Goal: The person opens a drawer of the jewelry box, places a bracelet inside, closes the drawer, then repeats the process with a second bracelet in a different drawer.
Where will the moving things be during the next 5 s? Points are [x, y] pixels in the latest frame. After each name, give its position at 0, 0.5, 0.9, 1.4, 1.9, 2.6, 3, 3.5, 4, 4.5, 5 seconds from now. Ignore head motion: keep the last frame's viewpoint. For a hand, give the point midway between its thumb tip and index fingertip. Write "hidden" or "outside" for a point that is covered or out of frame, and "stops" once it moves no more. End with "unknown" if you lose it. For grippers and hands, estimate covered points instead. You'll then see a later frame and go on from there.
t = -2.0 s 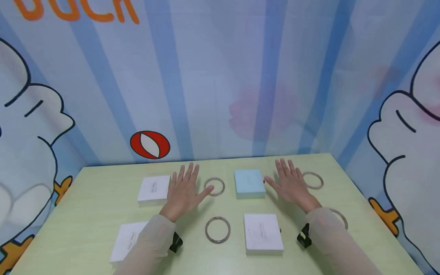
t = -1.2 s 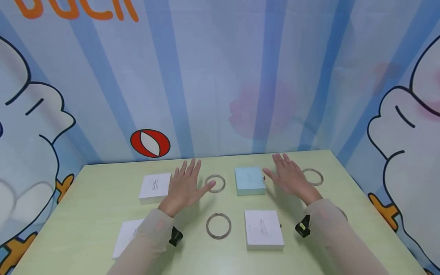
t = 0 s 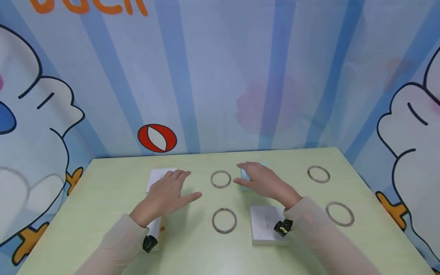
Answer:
left hand: [197, 180] [193, 182] [188, 187] [183, 194] [178, 201] [171, 209] [167, 217] [165, 222] stops
right hand: [234, 170] [228, 176] [222, 181] [215, 191] [206, 198] [196, 208] [188, 215] [182, 220] [175, 223] [172, 224] [170, 225]

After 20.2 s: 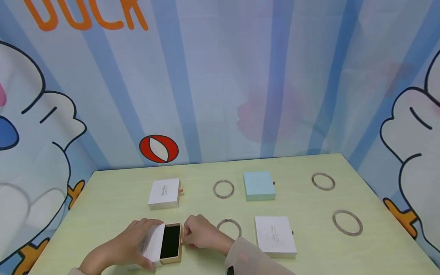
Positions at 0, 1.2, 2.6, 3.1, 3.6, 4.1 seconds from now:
right hand: [188, 234] [192, 233] [195, 233] stops

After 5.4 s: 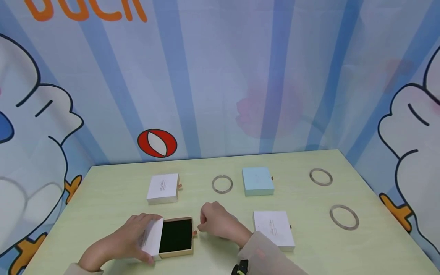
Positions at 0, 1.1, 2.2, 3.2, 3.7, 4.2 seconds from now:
silver bangle bracelet: [228, 226] [228, 226] [227, 227] [226, 225] [221, 218] [215, 215]
right hand: [203, 221] [214, 219] [219, 223] [218, 220] [212, 214] [208, 212]

